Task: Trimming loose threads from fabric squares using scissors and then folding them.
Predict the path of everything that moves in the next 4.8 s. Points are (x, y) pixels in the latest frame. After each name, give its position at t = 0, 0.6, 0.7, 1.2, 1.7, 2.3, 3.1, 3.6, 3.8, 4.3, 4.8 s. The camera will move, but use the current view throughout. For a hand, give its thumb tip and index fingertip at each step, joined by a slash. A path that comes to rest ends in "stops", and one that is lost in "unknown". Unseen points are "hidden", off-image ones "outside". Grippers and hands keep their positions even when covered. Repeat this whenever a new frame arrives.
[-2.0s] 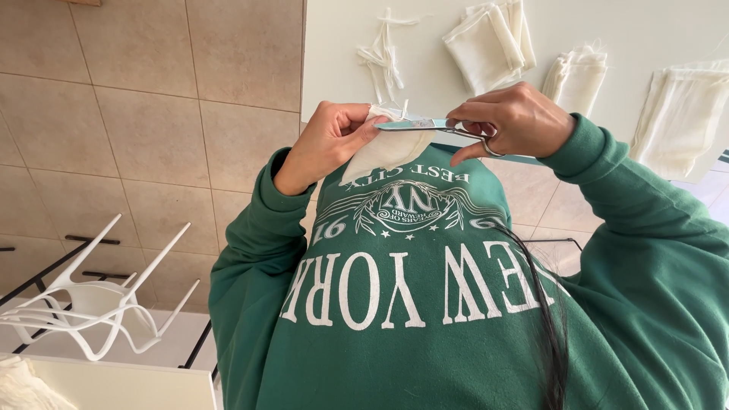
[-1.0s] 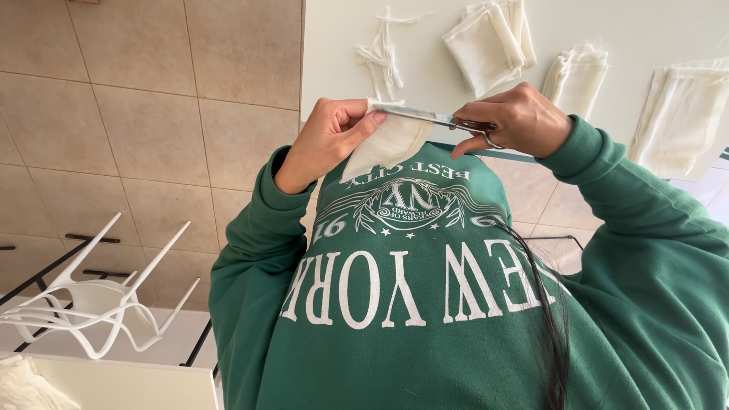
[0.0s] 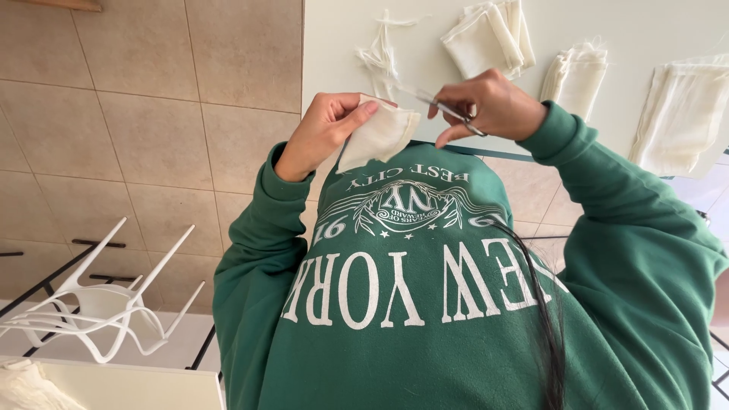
large metal scissors: (435, 105) (482, 79) (518, 90) (609, 119) (574, 71) (602, 108) (544, 108) (485, 84) (475, 87) (455, 158) (452, 148)
cream fabric square: (379, 132) (443, 128) (470, 120) (520, 29) (552, 5) (543, 68) stops
cream fabric square: (575, 80) (575, 80) (575, 80) (575, 80) (575, 80) (575, 80) (430, 109) (393, 149) (383, 160) (370, 172) (371, 162)
left hand: (374, 109)/(391, 113) (415, 124)/(421, 117) (433, 114)/(440, 111) (435, 33)/(435, 10) (489, 71)/(497, 21) (469, 104)/(489, 63) (420, 137)/(411, 102) (403, 132)/(402, 120) (382, 128)/(383, 139) (380, 135)/(381, 147) (374, 128)/(380, 130)
right hand: (441, 147)/(438, 117) (436, 124)/(454, 104) (467, 120)/(488, 109) (551, 123)/(575, 124) (550, 81)/(579, 72) (580, 98)/(651, 89) (461, 128)/(492, 126) (421, 129)/(452, 121) (418, 146)/(444, 130) (464, 212)/(458, 174) (462, 194)/(468, 168)

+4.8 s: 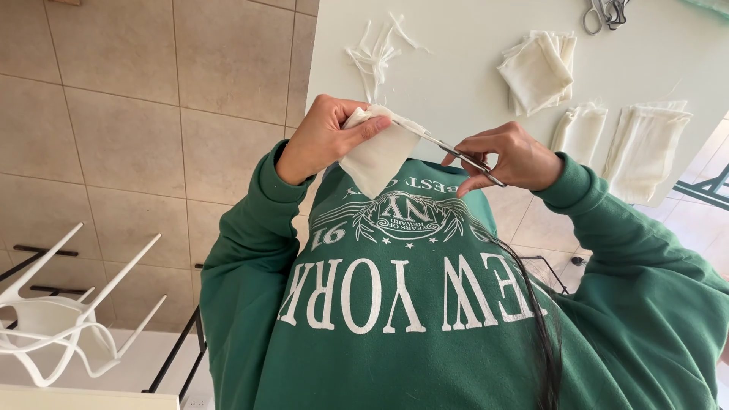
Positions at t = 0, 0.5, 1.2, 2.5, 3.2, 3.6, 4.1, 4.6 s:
large metal scissors: (449, 149) (450, 148) (447, 144) (436, 136) (451, 49) (428, 125) (425, 149) (426, 146)
cream fabric square: (380, 153) (381, 148) (386, 148) (391, 152) (373, 123) (357, 119) (358, 114) (358, 112)
left hand: (378, 124)/(383, 127) (377, 121)/(382, 127) (387, 123)/(392, 129) (391, 126)/(389, 140) (341, 141)/(362, 105) (335, 115)/(348, 98) (331, 112)/(338, 100) (330, 111)/(336, 93)
right hand: (457, 193)/(463, 169) (456, 187)/(465, 166) (455, 188)/(461, 161) (443, 175)/(453, 153) (404, 117)/(424, 86) (431, 185)/(425, 157) (423, 195)/(416, 161) (429, 196)/(417, 162)

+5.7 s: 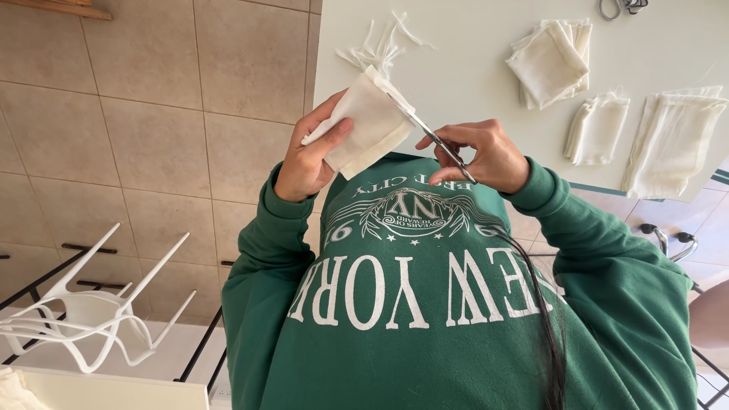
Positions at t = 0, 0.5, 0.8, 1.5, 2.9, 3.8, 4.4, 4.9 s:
large metal scissors: (433, 137) (430, 132) (428, 130) (418, 121) (588, 143) (623, 158) (501, 166) (490, 156)
cream fabric square: (364, 123) (363, 124) (364, 123) (370, 131) (541, 73) (587, 86) stops
cream fabric square: (597, 129) (597, 129) (597, 129) (597, 129) (635, 115) (619, 147) (480, 169) (453, 163)
left hand: (341, 123)/(352, 93) (344, 123)/(355, 88) (345, 123)/(358, 90) (352, 129)/(366, 99) (515, 68)/(522, 59) (528, 131)/(546, 112) (439, 128)/(445, 138) (425, 124)/(434, 136)
right hand: (430, 182)/(427, 148) (429, 177)/(431, 151) (428, 175)/(432, 152) (416, 168)/(420, 141) (557, 134)/(585, 134) (557, 156)/(580, 160) (501, 218)/(499, 187) (490, 201)/(491, 172)

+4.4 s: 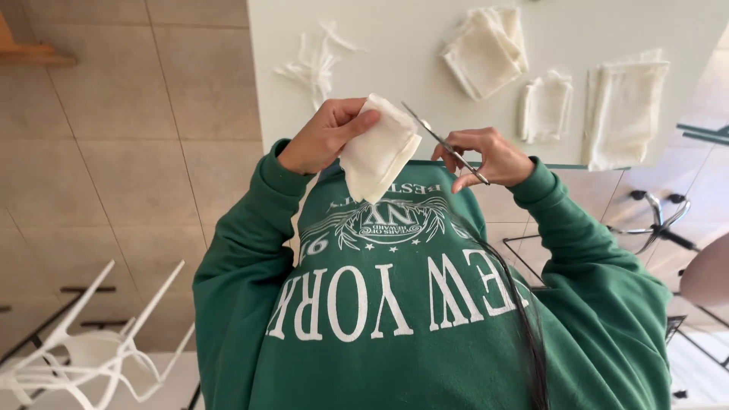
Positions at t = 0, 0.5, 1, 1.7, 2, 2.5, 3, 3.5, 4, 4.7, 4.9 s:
large metal scissors: (444, 145) (430, 136) (430, 132) (431, 133) (426, 135) (418, 130) (414, 126) (429, 46) (433, 23) (393, 127) (389, 127)
cream fabric square: (378, 148) (351, 146) (354, 145) (343, 150) (337, 154) (334, 161) (335, 162) (339, 103) (339, 116) (291, 109) (291, 110)
left hand: (371, 115)/(381, 124) (357, 114)/(369, 124) (361, 113)/(373, 125) (355, 112)/(359, 141) (358, 113)/(358, 146) (362, 117)/(363, 150) (359, 116)/(356, 151) (320, 109)/(336, 70) (340, 125)/(351, 97) (306, 132)/(301, 78) (310, 140)/(291, 68)
right hand: (451, 195)/(447, 165) (436, 180)/(435, 151) (433, 177)/(433, 144) (436, 170)/(439, 146) (433, 178)/(434, 150) (424, 171)/(429, 145) (422, 164)/(428, 143) (393, 110)/(400, 84) (391, 79)/(399, 41) (396, 184)/(389, 152) (390, 186)/(385, 153)

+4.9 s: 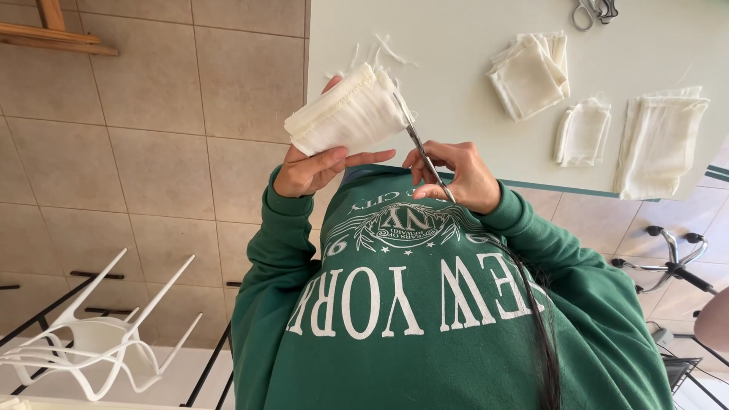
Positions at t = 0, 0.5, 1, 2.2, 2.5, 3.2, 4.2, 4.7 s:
large metal scissors: (417, 140) (418, 138) (416, 137) (414, 130) (411, 127) (498, 148) (645, 140) (576, 148)
cream fabric square: (347, 114) (346, 115) (344, 114) (355, 121) (345, 114) (478, 78) (537, 88) (537, 88)
cream fabric square: (583, 133) (583, 133) (583, 133) (583, 133) (583, 133) (583, 133) (595, 129) (500, 158)
left hand: (343, 146)/(334, 77) (344, 162)/(336, 82) (340, 162)/(333, 79) (347, 156)/(345, 84) (338, 151)/(336, 94) (467, 69)/(465, 72) (520, 114)/(538, 70) (505, 140)/(503, 152)
right hand: (414, 196)/(411, 164) (411, 198)/(413, 169) (407, 195)/(418, 171) (403, 183)/(411, 163) (401, 176)/(409, 161) (478, 180)/(477, 166) (583, 139)/(617, 139) (511, 180)/(536, 162)

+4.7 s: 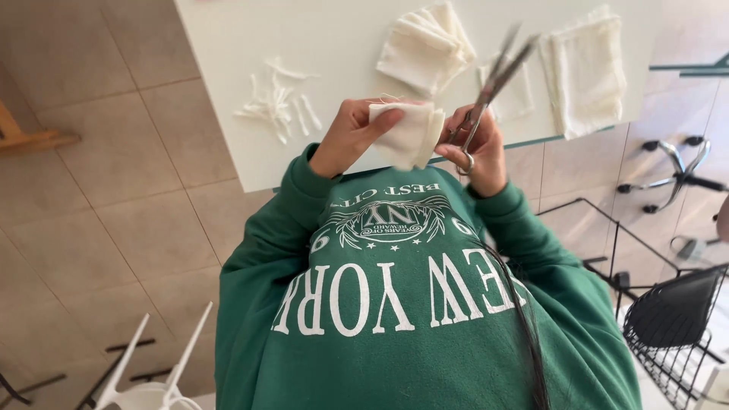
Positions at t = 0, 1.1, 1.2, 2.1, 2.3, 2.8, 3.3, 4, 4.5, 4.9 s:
large metal scissors: (484, 100) (394, 145) (395, 145) (398, 145) (392, 145) (384, 146) (386, 143) (345, 70) (322, 80) (324, 145)
cream fabric square: (407, 132) (341, 170) (341, 170) (338, 172) (343, 174) (339, 179) (339, 177) (303, 136) (254, 134) (236, 133)
left hand: (399, 114)/(406, 126) (325, 143)/(343, 157) (325, 143)/(343, 157) (317, 144)/(332, 158) (320, 152)/(332, 144) (319, 146)/(335, 164) (313, 148)/(327, 164) (273, 157)/(284, 114) (245, 147)/(237, 106) (224, 149)/(212, 122)
right hand: (434, 149)/(454, 124) (419, 188)/(405, 153) (420, 186)/(406, 154) (420, 183)/(411, 153) (416, 187)/(404, 152) (406, 184)/(396, 154) (405, 176)/(397, 149) (337, 129)/(338, 104) (321, 151)/(324, 120) (331, 199)/(331, 169)

